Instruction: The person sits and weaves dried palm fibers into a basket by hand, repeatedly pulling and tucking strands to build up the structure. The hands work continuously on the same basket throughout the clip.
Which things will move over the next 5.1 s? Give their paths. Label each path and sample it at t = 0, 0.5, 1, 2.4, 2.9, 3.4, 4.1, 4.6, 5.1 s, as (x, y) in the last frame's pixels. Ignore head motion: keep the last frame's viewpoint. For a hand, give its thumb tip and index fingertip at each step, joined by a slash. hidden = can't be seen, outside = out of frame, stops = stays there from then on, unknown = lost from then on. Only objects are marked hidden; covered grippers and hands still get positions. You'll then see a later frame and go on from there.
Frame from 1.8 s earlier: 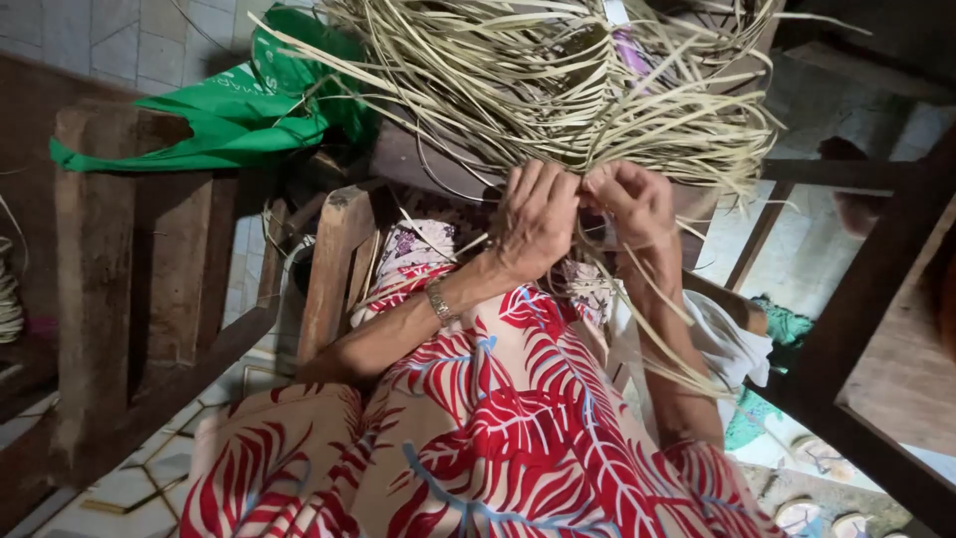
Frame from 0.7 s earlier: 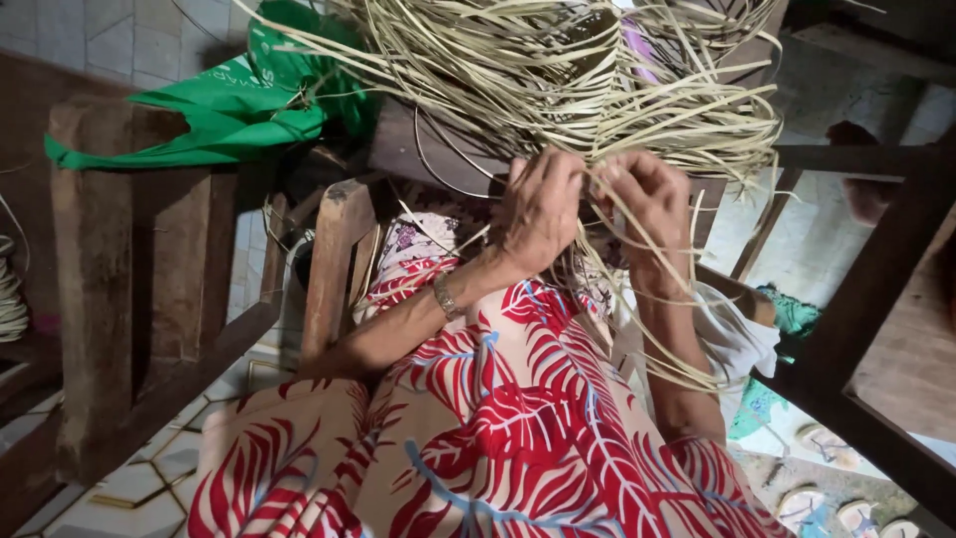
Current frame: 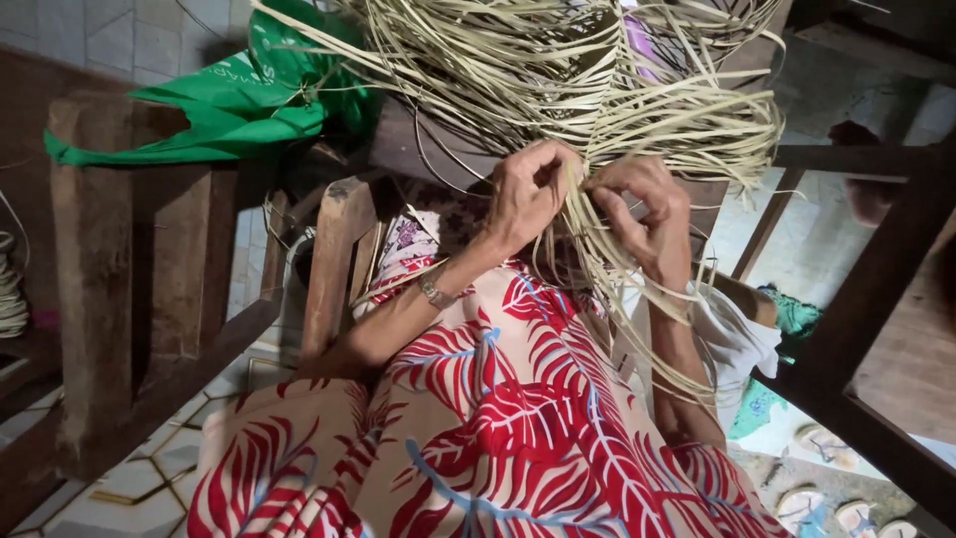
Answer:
partly woven palm fiber basket: (597, 97) (598, 95) (587, 81) (600, 103) (600, 105) (603, 103) (604, 102) (604, 97) (595, 99)
left hand: (573, 165)/(581, 170) (575, 169)/(565, 184) (560, 166)/(549, 183) (578, 182)/(589, 177) (581, 188)/(581, 185) (595, 192)/(564, 200) (595, 176)/(585, 180) (578, 178)/(577, 183) (574, 180)/(564, 183)
right hand: (600, 190)/(599, 189) (855, 152)/(861, 155) (691, 97)/(691, 136) (596, 181)/(594, 167) (599, 194)/(617, 197) (823, 237)/(769, 246) (629, 187)/(627, 181) (795, 124)/(761, 120) (884, 23)/(872, 39)

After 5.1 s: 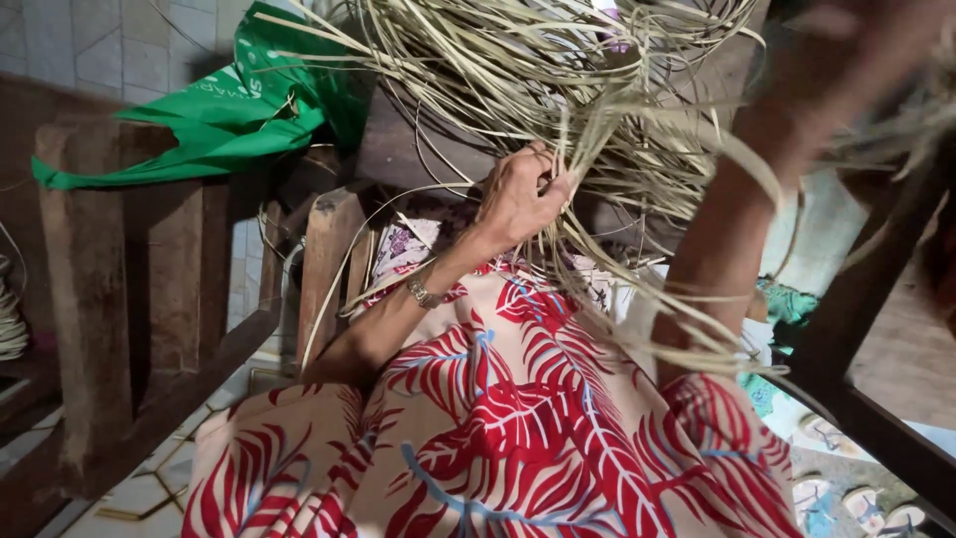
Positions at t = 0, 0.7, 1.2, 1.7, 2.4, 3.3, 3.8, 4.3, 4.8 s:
partly woven palm fiber basket: (580, 102) (586, 113) (588, 116) (591, 119) (599, 120) (607, 122) (602, 121) (593, 126) (591, 124)
left hand: (562, 184)/(553, 187) (559, 179)/(545, 196) (560, 192)/(547, 196) (574, 186)/(550, 192) (586, 185)/(555, 188) (588, 176)/(572, 185) (582, 176)/(567, 186) (571, 187)/(562, 200) (550, 194)/(564, 192)
right hand: (865, 15)/(853, 32) (610, 173)/(614, 168) (531, 238)/(529, 227) (530, 233)/(530, 227) (557, 231)/(547, 217) (555, 237)/(544, 221) (538, 243)/(530, 234) (608, 240)/(594, 221) (579, 200)/(574, 190)

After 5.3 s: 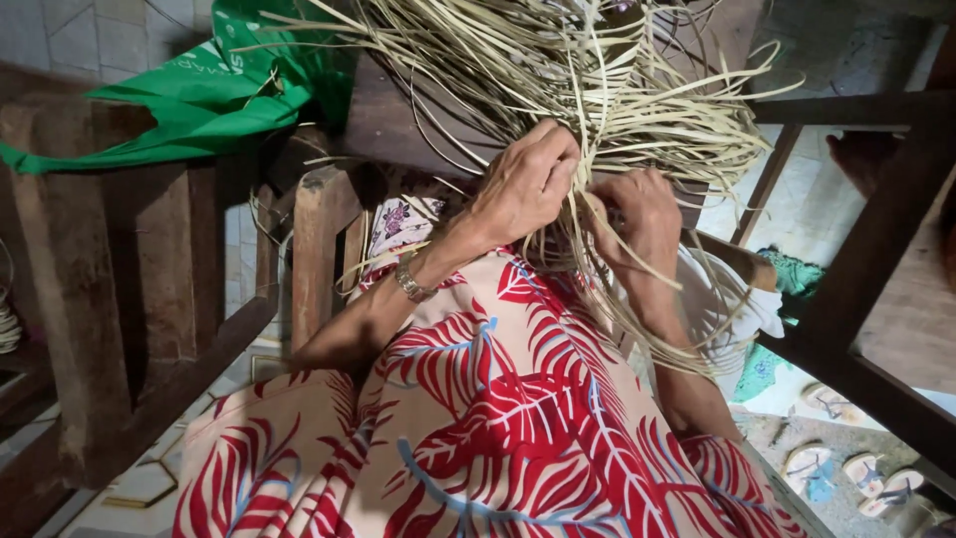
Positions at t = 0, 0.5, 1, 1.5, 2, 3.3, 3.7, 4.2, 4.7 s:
left hand: (568, 163)/(568, 165) (569, 172)/(575, 172) (569, 168)/(578, 163) (569, 159)/(579, 164) (574, 176)/(573, 165) (582, 165)/(573, 166) (586, 164)/(580, 153) (581, 156)/(577, 154) (581, 146)/(575, 157)
right hand: (587, 198)/(595, 199) (592, 153)/(591, 168) (587, 162)/(590, 157) (600, 184)/(591, 181) (604, 145)/(603, 156) (599, 175)/(599, 156) (592, 164)/(587, 145) (597, 186)/(611, 182) (613, 179)/(638, 151)

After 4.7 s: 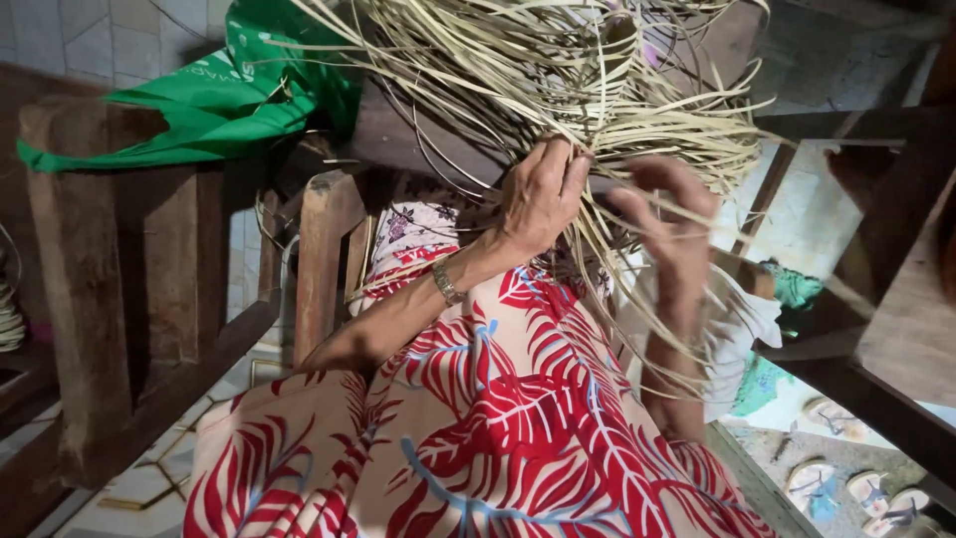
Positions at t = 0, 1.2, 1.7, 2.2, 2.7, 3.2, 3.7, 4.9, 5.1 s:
left hand: (582, 156)/(576, 166) (568, 160)/(549, 178) (569, 160)/(553, 177) (566, 170)/(552, 182) (554, 163)/(549, 173) (546, 178)/(556, 177) (563, 177)/(564, 180) (570, 180)/(576, 178) (571, 173)/(577, 172)
right hand: (613, 188)/(637, 161) (524, 229)/(523, 224) (513, 235)/(518, 234) (516, 250)/(524, 241) (581, 216)/(580, 209) (565, 181)/(561, 163) (577, 198)/(584, 198) (586, 179)/(586, 173) (588, 203)/(582, 195)

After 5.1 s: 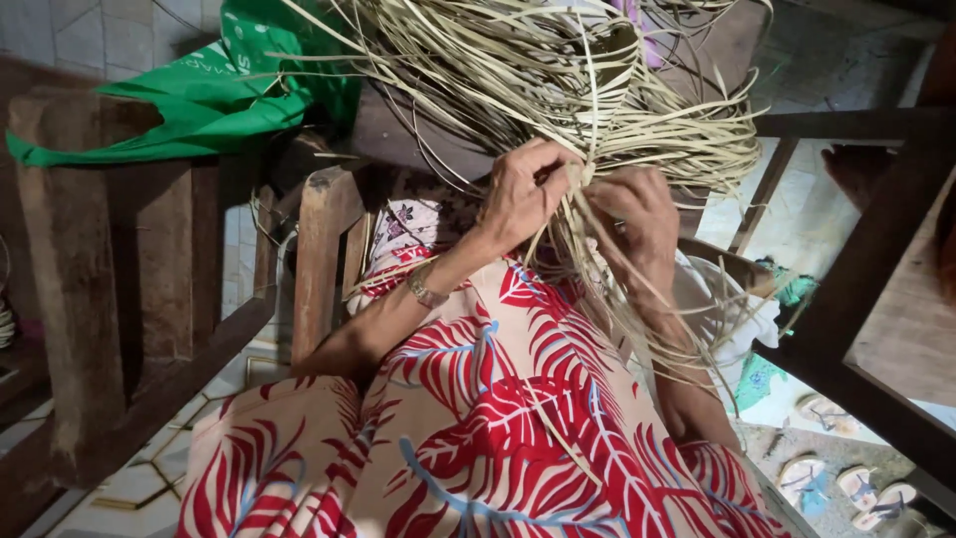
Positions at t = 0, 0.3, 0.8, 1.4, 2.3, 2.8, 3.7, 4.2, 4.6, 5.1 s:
left hand: (575, 171)/(581, 170) (571, 170)/(570, 177) (578, 187)/(579, 183) (582, 169)/(576, 181) (582, 169)/(574, 178) (598, 154)/(580, 171) (600, 164)/(584, 170) (590, 155)/(582, 161) (583, 152)/(574, 158) (577, 163)/(554, 170)
right hand: (591, 201)/(586, 193) (598, 204)/(596, 203) (641, 157)/(626, 155) (766, 259)/(774, 235) (635, 205)/(664, 152) (615, 317)/(591, 329) (535, 230)/(529, 222) (519, 242)/(520, 243) (507, 250)/(508, 244) (526, 248)/(511, 228)

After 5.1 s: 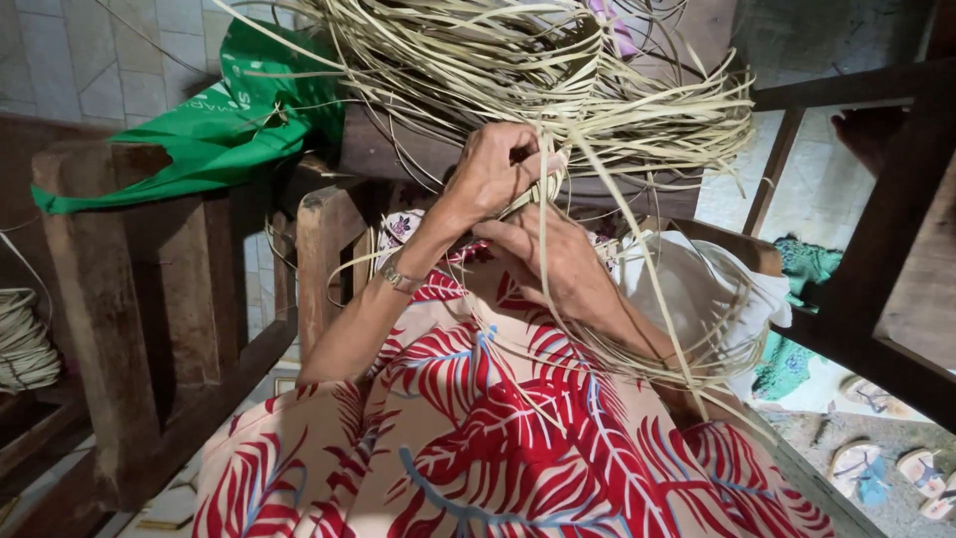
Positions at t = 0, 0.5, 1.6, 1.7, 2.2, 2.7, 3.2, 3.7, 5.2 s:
left hand: (554, 161)/(533, 170) (534, 155)/(542, 158) (554, 165)/(553, 169) (554, 161)/(555, 168) (547, 180)/(552, 176) (556, 159)/(556, 168) (560, 184)/(566, 174) (549, 166)/(555, 166) (563, 166)/(555, 172)
right hand: (504, 249)/(486, 232) (539, 223)/(535, 216) (577, 190)/(583, 185) (574, 197)/(588, 200) (582, 159)/(583, 162) (566, 208)/(575, 197) (583, 157)/(579, 166) (581, 158)/(577, 135) (868, 247)/(848, 246)

